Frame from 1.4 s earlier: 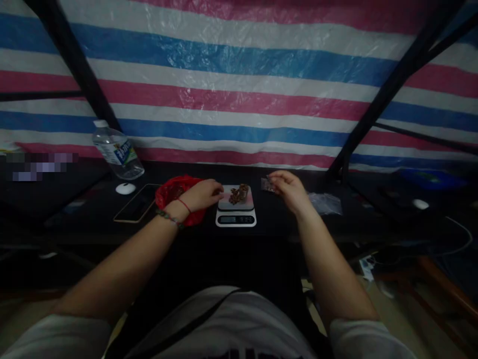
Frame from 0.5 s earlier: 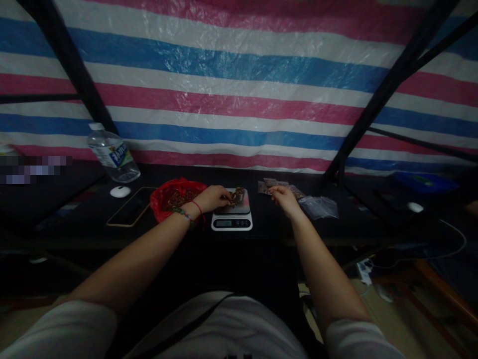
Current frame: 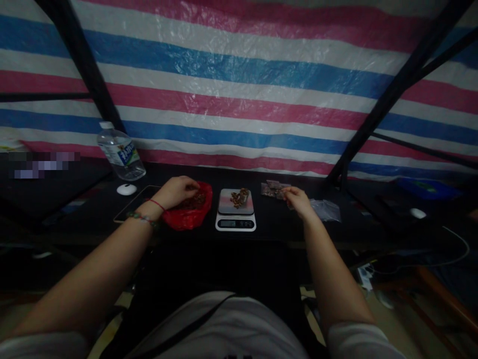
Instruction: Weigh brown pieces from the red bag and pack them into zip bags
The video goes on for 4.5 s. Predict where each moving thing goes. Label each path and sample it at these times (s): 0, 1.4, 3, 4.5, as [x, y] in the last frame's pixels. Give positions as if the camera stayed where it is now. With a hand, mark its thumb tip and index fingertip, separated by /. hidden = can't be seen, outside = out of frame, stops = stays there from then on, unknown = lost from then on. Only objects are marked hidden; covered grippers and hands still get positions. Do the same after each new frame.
clear zip bag: hidden [313, 206] [225, 205] [216, 201]
left hand: [198, 191]/[199, 189] [188, 202]/[193, 201] [224, 217]/[223, 194] [222, 211]/[218, 192]
right hand: [285, 193]/[281, 192] [313, 210]/[320, 202] unknown

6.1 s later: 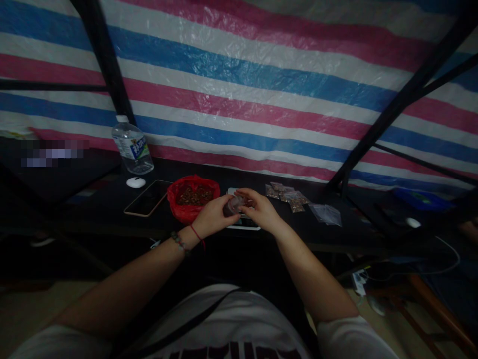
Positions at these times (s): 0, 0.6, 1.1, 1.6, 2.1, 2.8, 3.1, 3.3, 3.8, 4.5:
small clear cup: [243, 199] [261, 193] hidden hidden hidden hidden hidden hidden hidden hidden
clear zip bag: [235, 204] [226, 199] [205, 181] [214, 193] [219, 195] [216, 193] [213, 190] [209, 188] [209, 187] [204, 187]
left hand: [239, 216]/[237, 202] [233, 205]/[232, 194] [212, 183]/[209, 173] [222, 199]/[217, 184] [225, 202]/[222, 188] [223, 199]/[220, 185] [222, 195]/[217, 186] [219, 191]/[214, 185] [217, 192]/[214, 183] [214, 189]/[208, 181]
right hand: [240, 209]/[235, 191] [259, 202]/[257, 190] [255, 194]/[250, 189] [239, 204]/[237, 202] [242, 198]/[236, 199] [234, 188]/[229, 186] [214, 187]/[210, 185] [211, 188]/[207, 186] [209, 188]/[201, 181] [247, 205]/[243, 204]

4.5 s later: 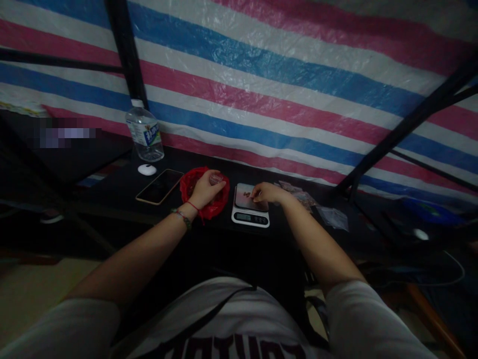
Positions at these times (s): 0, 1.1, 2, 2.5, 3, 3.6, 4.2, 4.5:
clear zip bag: [216, 179] [220, 182] [232, 192] [247, 200] [251, 209] [252, 206] [251, 209] [250, 211]
left hand: [225, 183]/[220, 174] [229, 187]/[225, 177] [241, 198]/[240, 186] [252, 214]/[252, 189] [255, 214]/[252, 213] [249, 197]/[247, 195] [249, 198]/[247, 197] [251, 201]/[249, 200]
right hand: [256, 202]/[252, 200] [244, 193]/[241, 190] [234, 192]/[229, 191] [251, 202]/[247, 203] [257, 200]/[256, 201] [262, 197]/[261, 198] [255, 201]/[255, 200] [253, 201]/[252, 202]

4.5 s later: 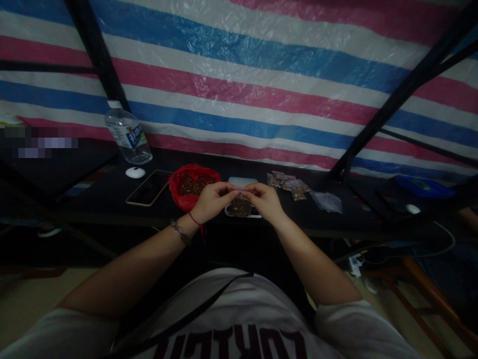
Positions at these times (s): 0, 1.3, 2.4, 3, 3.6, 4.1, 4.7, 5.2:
small clear cup: hidden [272, 185] [269, 179] [209, 185] [199, 191] [195, 188] [194, 185] [194, 184]
clear zip bag: [240, 202] [295, 168] [292, 188] stops
left hand: [239, 193]/[238, 192] [202, 181]/[207, 179] [185, 178]/[182, 181] [180, 188]/[183, 183] [178, 182]/[181, 178] stops
right hand: [242, 193]/[241, 194] [292, 169]/[294, 167] [265, 184]/[265, 175] [212, 194]/[208, 191] [205, 198]/[197, 193] [199, 196]/[193, 191] [197, 192]/[192, 184] [195, 192]/[192, 185]

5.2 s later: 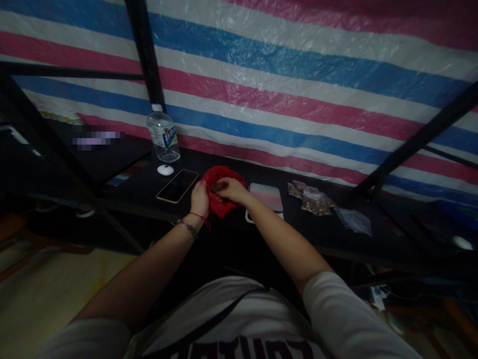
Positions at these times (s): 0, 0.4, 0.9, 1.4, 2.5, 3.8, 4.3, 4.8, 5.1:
red plastic bag of brown pieces: [222, 191] [222, 189] [222, 183] [220, 183] [216, 171] [224, 191] stops
small clear cup: [220, 186] [245, 180] [254, 179] [253, 177] [255, 177] [230, 185] [222, 189] [219, 184] [219, 183]
left hand: [206, 182]/[210, 180] [218, 204]/[219, 194] [214, 173]/[217, 172] [209, 180]/[207, 178] [213, 183]/[213, 183] unknown
right hand: [218, 194]/[216, 187] [240, 188]/[239, 177] [248, 185]/[248, 174] [248, 182]/[248, 172] [251, 183]/[251, 173] [234, 191]/[229, 188] [227, 193]/[224, 192] [218, 192]/[215, 183] [217, 191]/[213, 184]

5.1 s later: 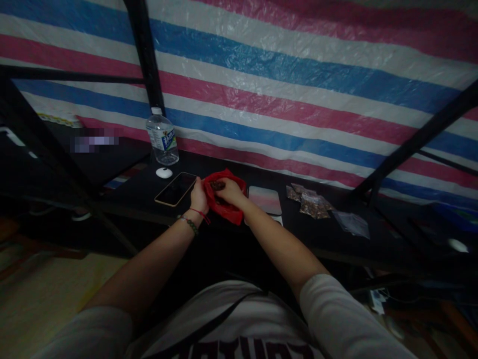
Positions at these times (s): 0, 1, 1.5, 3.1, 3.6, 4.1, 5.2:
red plastic bag of brown pieces: [224, 196] [223, 195] [224, 195] [218, 192] stops
small clear cup: [217, 185] [226, 188] [229, 186] [269, 194] stops
clear zip bag: hidden hidden hidden [347, 219] [349, 220] [366, 199] [315, 182]
left hand: [200, 177]/[211, 179] [201, 175]/[211, 176] [204, 177]/[209, 173] [219, 195]/[220, 190] [223, 197]/[220, 191] [225, 198]/[220, 185] [228, 186]/[224, 187]
right hand: [216, 194]/[211, 187] [223, 195]/[221, 185] [227, 193]/[226, 183] [350, 227]/[356, 224] [351, 228]/[352, 228] [374, 206]/[371, 203] [333, 183]/[329, 183]

